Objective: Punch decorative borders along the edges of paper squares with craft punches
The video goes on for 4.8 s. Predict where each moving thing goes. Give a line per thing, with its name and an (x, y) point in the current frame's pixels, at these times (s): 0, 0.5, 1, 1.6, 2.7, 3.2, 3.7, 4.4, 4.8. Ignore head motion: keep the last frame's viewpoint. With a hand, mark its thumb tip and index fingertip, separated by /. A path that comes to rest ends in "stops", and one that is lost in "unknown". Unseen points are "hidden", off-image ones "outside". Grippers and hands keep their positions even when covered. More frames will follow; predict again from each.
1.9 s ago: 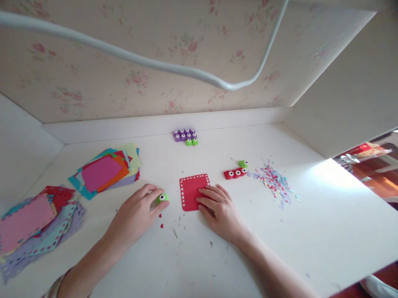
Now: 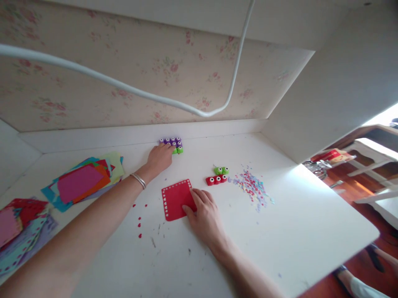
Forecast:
red paper square: (178, 199) (187, 185) (182, 187) (180, 189) (176, 197) stops
green craft punch: (173, 151) (164, 170) (158, 206) (160, 208) (163, 211) (162, 211) (163, 210) (164, 213) (147, 217)
left hand: (170, 154)/(175, 151) (164, 171)/(167, 166) (154, 212)/(156, 202) (157, 213)/(159, 203) (160, 217)/(162, 206) (159, 216)/(162, 206) (160, 212)/(162, 202) (164, 206)/(160, 211) (145, 211)/(148, 215)
right hand: (188, 205)/(187, 191) (195, 193)/(192, 183) (187, 200)/(185, 193) (184, 202)/(182, 195) (182, 209)/(175, 206) (182, 209)/(174, 207) stops

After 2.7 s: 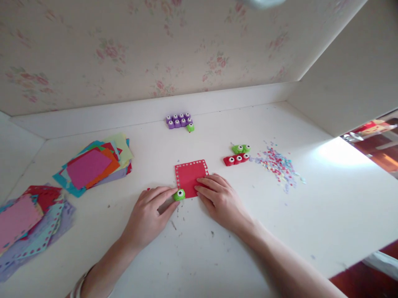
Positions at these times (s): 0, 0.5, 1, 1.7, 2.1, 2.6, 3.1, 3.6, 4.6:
green craft punch: (179, 195) (179, 195) (180, 195) (181, 198) (163, 204) (159, 190) (221, 149) (234, 151) (232, 152)
left hand: (177, 201)/(178, 190) (176, 201)/(178, 190) (177, 197)/(177, 186) (180, 190)/(176, 196) (160, 197)/(164, 199) (161, 194)/(161, 185) (221, 151)/(226, 147) (228, 151)/(238, 145) (188, 131)/(196, 126)
right hand: (201, 193)/(192, 190) (201, 193)/(191, 191) (200, 193)/(192, 191) (200, 194)/(192, 193) (200, 194)/(192, 193) (201, 194)/(192, 194) (201, 194)/(193, 193) (202, 192)/(194, 191) (206, 184)/(206, 167)

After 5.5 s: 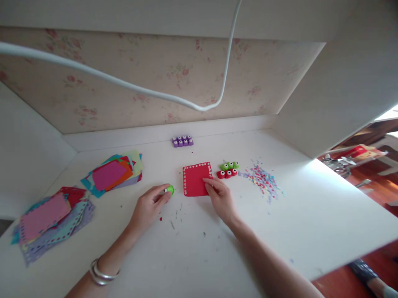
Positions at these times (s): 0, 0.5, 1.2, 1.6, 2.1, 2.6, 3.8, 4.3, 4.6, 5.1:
red paper square: (198, 179) (191, 179) (186, 181) (190, 187) (190, 203) (190, 208) (189, 211) stops
green craft punch: (170, 190) (174, 195) (174, 195) (171, 193) (173, 198) (174, 198) (175, 199) (177, 198) (176, 197) (152, 202)
left hand: (169, 192)/(169, 186) (174, 199)/(172, 192) (174, 199)/(173, 193) (172, 197)/(173, 190) (173, 203)/(175, 194) (172, 205)/(174, 194) (171, 205)/(175, 195) (175, 196)/(176, 196) (175, 193)/(174, 200) (151, 199)/(154, 200)
right hand: (207, 184)/(202, 180) (196, 194)/(194, 181) (193, 198)/(189, 185) (188, 203)/(185, 195) (193, 202)/(187, 196) (191, 208)/(187, 202) (190, 209)/(185, 202) (189, 208)/(185, 202) (189, 210)/(185, 203) (188, 213)/(185, 207)

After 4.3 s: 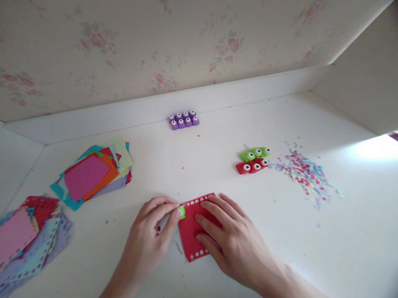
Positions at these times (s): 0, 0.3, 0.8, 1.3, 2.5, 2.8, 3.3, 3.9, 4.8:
red paper square: (201, 227) (201, 227) (201, 227) (201, 227) (201, 227) (201, 227) (210, 218) (214, 195) (202, 206)
green craft punch: (180, 213) (180, 211) (147, 217) (185, 185) (239, 159) stops
purple craft punch: (174, 125) (174, 125) (174, 125) (174, 125) (174, 125) (171, 125) (170, 134) (165, 164) (172, 207)
left hand: (177, 212)/(179, 208) (177, 208)/(176, 217) (141, 219)/(148, 214) (187, 193)/(188, 179) (208, 140)/(214, 137) (169, 132)/(175, 121) (167, 138)/(169, 136) (163, 168)/(169, 165) (166, 222)/(168, 206)
right hand: (201, 233)/(194, 219) (201, 236)/(194, 222) (201, 241)/(195, 229) (200, 243)/(196, 230) (203, 231)/(199, 214) (212, 213)/(214, 194) (222, 202)/(216, 186) (220, 200)/(222, 177) (208, 211)/(206, 197)

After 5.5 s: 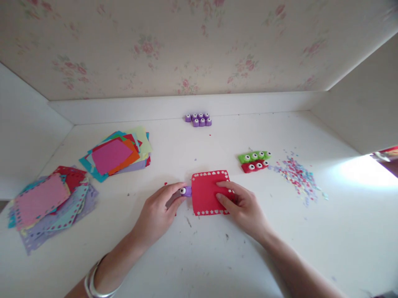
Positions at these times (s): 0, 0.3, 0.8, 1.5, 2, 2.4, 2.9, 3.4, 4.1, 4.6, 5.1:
red paper square: (211, 193) (210, 195) (206, 201) (203, 203) stops
purple craft punch: (185, 191) (185, 191) (186, 193) (187, 192) (188, 192) (187, 192) (188, 192) (189, 192) (166, 192) (216, 164) (248, 142)
left hand: (183, 197)/(186, 185) (183, 198)/(185, 185) (185, 198)/(187, 185) (184, 198)/(187, 186) (183, 198)/(187, 187) (183, 198)/(186, 187) (182, 189)/(184, 184) (186, 186)/(186, 194) (168, 194)/(168, 187) (220, 167)/(221, 161) (253, 146)/(252, 141)
right hand: (219, 194)/(216, 186) (218, 196)/(215, 188) (215, 202)/(208, 196) (214, 203)/(206, 193) (213, 202)/(205, 193) (213, 201)/(204, 192) (213, 202)/(204, 193) (213, 204)/(204, 194) (214, 208)/(207, 199) stops

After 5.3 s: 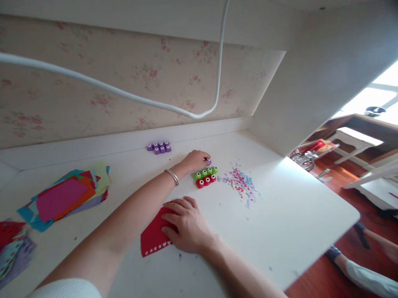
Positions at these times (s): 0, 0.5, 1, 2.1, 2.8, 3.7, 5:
red paper square: (158, 230) (158, 230) (158, 230) (166, 221) (168, 215) (165, 221) (166, 222)
purple craft punch: (169, 148) (169, 148) (168, 148) (139, 226) stops
left hand: (211, 162)/(210, 159) (207, 159)/(207, 155) (173, 154)/(172, 148) (134, 232)/(142, 222) (133, 232)/(136, 219) stops
right hand: (163, 228)/(160, 220) (164, 227)/(161, 221) (165, 220)/(167, 202) (173, 209)/(166, 205) (171, 207)/(172, 201) (170, 210)/(167, 206) (171, 211)/(167, 207)

